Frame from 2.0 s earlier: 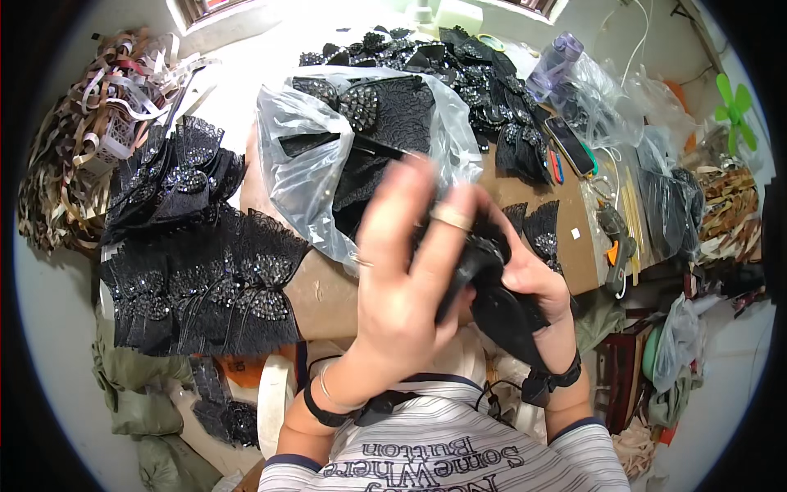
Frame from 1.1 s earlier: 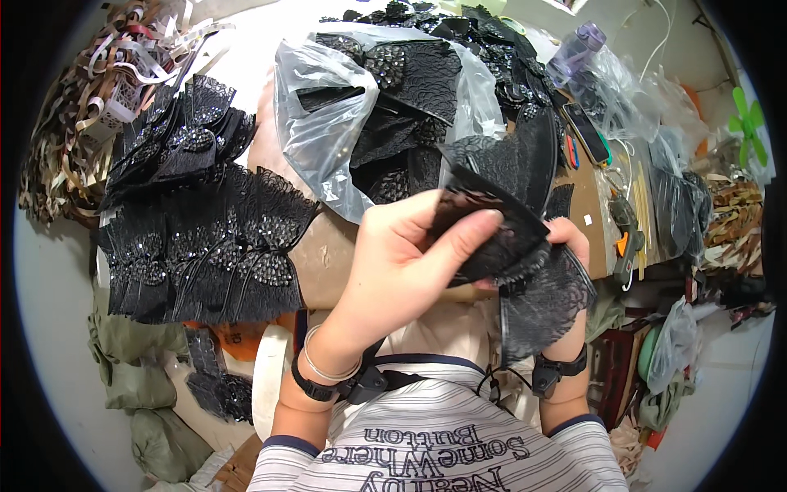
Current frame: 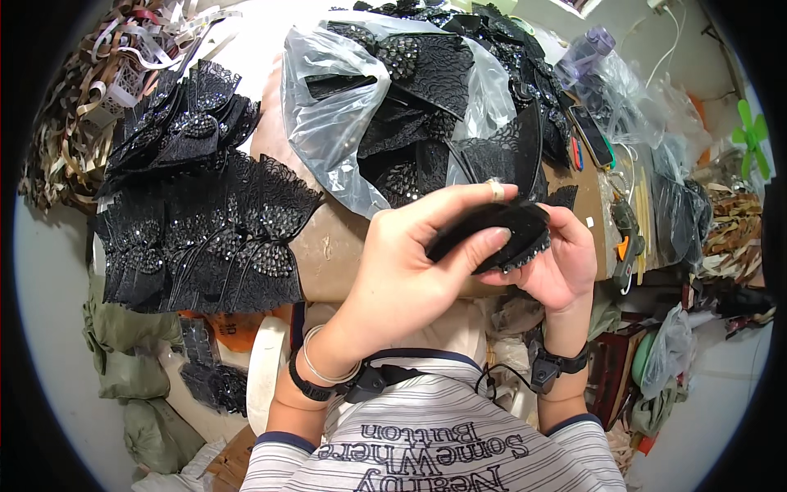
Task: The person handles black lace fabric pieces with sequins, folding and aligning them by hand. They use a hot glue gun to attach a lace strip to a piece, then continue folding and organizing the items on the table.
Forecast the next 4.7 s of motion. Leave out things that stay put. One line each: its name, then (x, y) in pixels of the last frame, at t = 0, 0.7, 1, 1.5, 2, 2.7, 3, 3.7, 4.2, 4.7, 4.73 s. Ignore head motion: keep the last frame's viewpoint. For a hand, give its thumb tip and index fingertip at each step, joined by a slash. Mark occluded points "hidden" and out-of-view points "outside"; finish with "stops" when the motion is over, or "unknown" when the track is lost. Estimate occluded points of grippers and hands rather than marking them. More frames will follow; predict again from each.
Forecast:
clear plastic bag: (393, 113) (369, 98) (402, 116) (382, 123) (382, 123) (382, 123) (382, 123) (382, 123) (382, 123) (378, 105) (382, 109)
black sequined lace bow: (507, 203) (378, 45) (392, 99) (384, 109) (384, 109) (384, 109) (384, 109) (384, 109) (384, 109) hidden hidden
black sequined lace bow: (563, 197) (563, 197) (563, 197) (559, 244) (571, 264) (526, 253) (522, 259) (508, 293) (557, 252) (377, 94) (374, 95)
left hand: (502, 237)/(506, 193) (219, 39)/(242, 35) (289, 45)/(282, 23) (523, 255)/(536, 234) (579, 267)/(576, 260) (532, 224)/(526, 212) (533, 235)/(527, 217) (508, 322)/(514, 276) (484, 233)/(410, 126) (249, 74)/(280, 65) (267, 71)/(291, 64)
right hand: (546, 206)/(499, 200) (395, 72)/(379, 19) (361, 156)/(340, 126) (556, 260)/(575, 256) (561, 299)/(583, 277) (532, 279)/(517, 273) (521, 293)/(515, 278) (527, 278)/(525, 264) (546, 275)/(552, 254) (362, 155)/(332, 131) (356, 159)/(327, 136)

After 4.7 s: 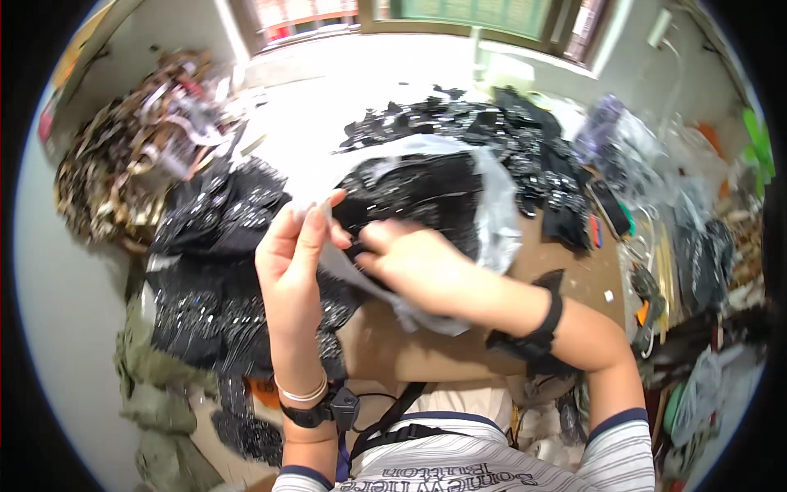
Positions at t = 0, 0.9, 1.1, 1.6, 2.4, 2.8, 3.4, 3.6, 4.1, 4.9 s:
black sequined lace bow: hidden (601, 231) (602, 265) (543, 354) (532, 317) (521, 320) (508, 308) (492, 305) (397, 224) (393, 264)
left hand: (317, 214)/(335, 202) (531, 334)/(545, 318) (573, 295)/(538, 235) (527, 362)/(529, 356) (506, 362)/(488, 282) (516, 344)/(505, 301) (497, 325)/(475, 287) (496, 326)/(473, 280) (281, 234)/(290, 227) (365, 288)/(302, 264)
right hand: (392, 267)/(367, 247) (616, 254)/(608, 241) (622, 301)/(604, 271) (585, 335)/(552, 315) (514, 363)/(558, 293) (530, 363)/(553, 290) (550, 330)/(533, 279) (496, 373)/(531, 276) (388, 263)/(376, 183) (565, 213)/(581, 196)

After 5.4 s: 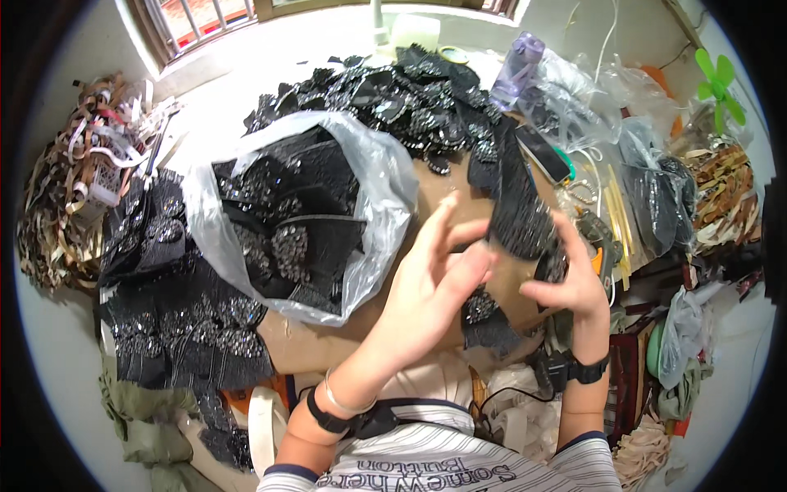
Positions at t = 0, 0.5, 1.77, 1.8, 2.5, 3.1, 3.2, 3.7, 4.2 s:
black sequined lace bow: (531, 234) (502, 298) (468, 295) (463, 300) (459, 324) (270, 178) (278, 184) (280, 192) (280, 192)
left hand: (479, 249)/(459, 203) (495, 304)/(508, 284) (424, 317)/(449, 303) (423, 317)/(448, 306) (444, 325)/(478, 319) (255, 210)/(214, 167) (312, 204)/(303, 161) (350, 271)/(348, 241) (465, 288)/(449, 276)
right hand: (525, 289)/(533, 210) (515, 357)/(458, 255) (532, 329)/(482, 261) (514, 341)/(483, 259) (475, 350)/(472, 258) (327, 175)/(282, 163) (337, 164)/(302, 149) (481, 309)/(499, 296) (468, 326)/(486, 312)

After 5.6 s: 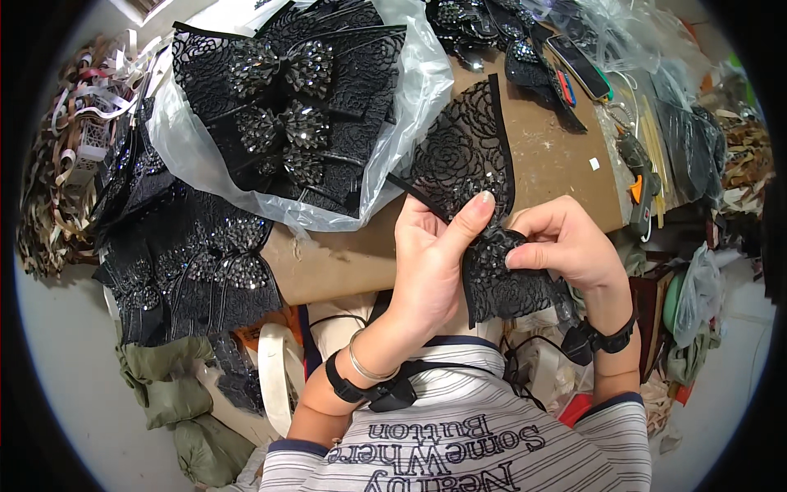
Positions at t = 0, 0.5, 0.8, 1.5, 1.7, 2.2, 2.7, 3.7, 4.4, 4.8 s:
black sequined lace bow: (488, 228) (497, 235) (502, 241) (502, 192) (507, 193) (432, 162) (295, 68) stops
black sequined lace bow: hidden hidden hidden hidden hidden hidden hidden (596, 180) (549, 201) (515, 193)
left hand: (487, 197)/(474, 170) (502, 212)/(487, 180) (492, 218)/(479, 189) (422, 198)/(452, 178) (397, 215)/(442, 182) (313, 200)/(362, 146) (366, 111)/(328, 47) (543, 196)/(536, 137) (528, 282)/(555, 204) (485, 201)/(477, 178)
right hand: (509, 257)/(502, 253) (505, 276)/(504, 259) (515, 290)/(505, 254) (593, 217)/(557, 184) (589, 213)/(555, 176) (541, 169)/(505, 131) (387, 77)/(377, 45) (589, 199)/(551, 147) (581, 172)/(535, 145) (559, 184)/(501, 167)

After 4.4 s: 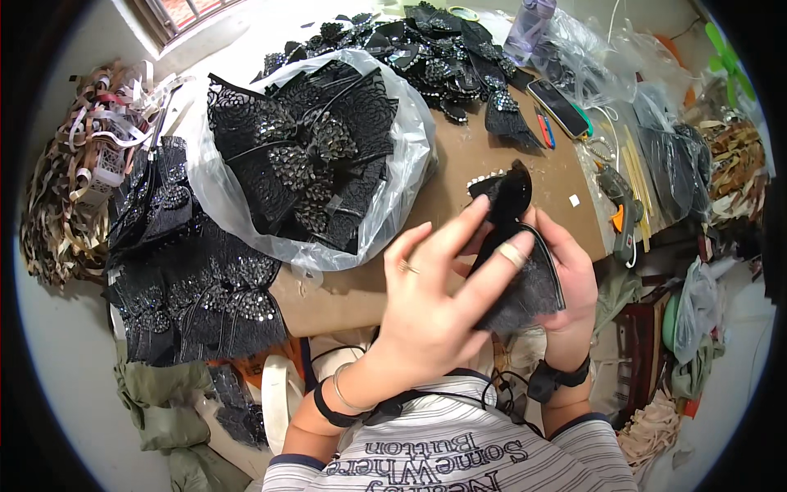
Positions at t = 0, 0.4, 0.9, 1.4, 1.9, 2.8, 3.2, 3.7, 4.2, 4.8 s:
clear plastic bag: (307, 162) (307, 162) (307, 162) (308, 162) (323, 159) (314, 165) stops
black sequined lace bow: (510, 240) (480, 235) (435, 205) (268, 155) (323, 132) (296, 135) stops
black sequined lace bow: hidden hidden hidden hidden (496, 78) (544, 196) (495, 216) (508, 244) (502, 261) (502, 225)
black sequined lace bow: hidden hidden hidden hidden hidden (540, 164) (514, 233) (518, 208) (499, 214) (534, 221)
left hand: (502, 310)/(516, 242) (457, 243)/(448, 225) (385, 218)/(355, 184) (194, 175)/(180, 160) (278, 135)/(267, 129) (511, 218)/(492, 175) (473, 214)/(490, 201) (509, 267)/(507, 231) (516, 294)/(477, 218) (526, 353)/(421, 220)
right hand: (548, 211)/(503, 193) (527, 224)/(476, 214) (517, 203)/(465, 184) (309, 173)/(258, 160) (331, 185)/(309, 156) (571, 203)/(535, 168) (526, 283)/(524, 200) (552, 251)/(507, 215) (537, 255)/(505, 234) (538, 248)/(519, 223)

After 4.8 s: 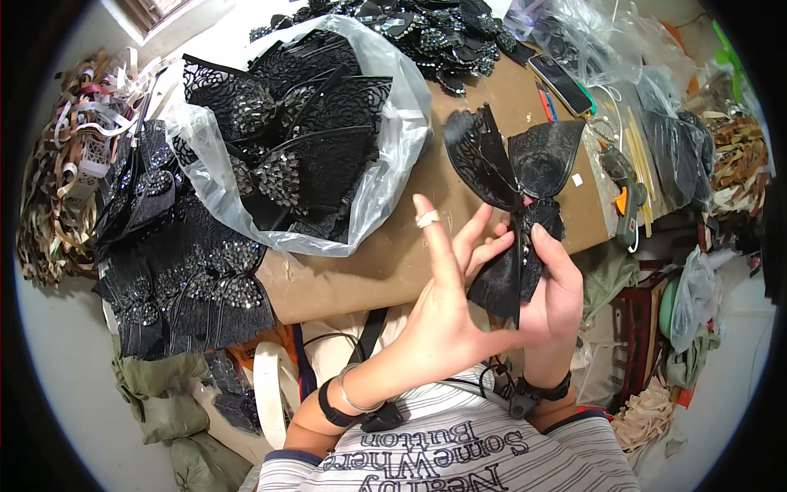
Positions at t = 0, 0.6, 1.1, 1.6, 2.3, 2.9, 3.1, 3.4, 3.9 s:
black sequined lace bow: (504, 203) (517, 258) (474, 205) (434, 209) stops
black sequined lace bow: (539, 199) (505, 211) (588, 195) (519, 233) (516, 241) (536, 217) (525, 230) (514, 239) (492, 204)
left hand: (529, 343)/(415, 198) (486, 245)/(497, 224) (430, 227)/(423, 197) (496, 220)/(518, 219) (516, 234)/(480, 184) (521, 261)/(514, 194) (519, 249)/(511, 187) (497, 245)/(499, 189) (448, 229)/(446, 186)
right hand: (542, 229)/(522, 201) (545, 235)/(517, 223) (572, 234)/(572, 197) (530, 307)/(540, 215) (590, 252)/(523, 246) (548, 246)/(546, 207) (555, 244)/(535, 246) (564, 239)/(531, 247) (505, 254)/(523, 246)

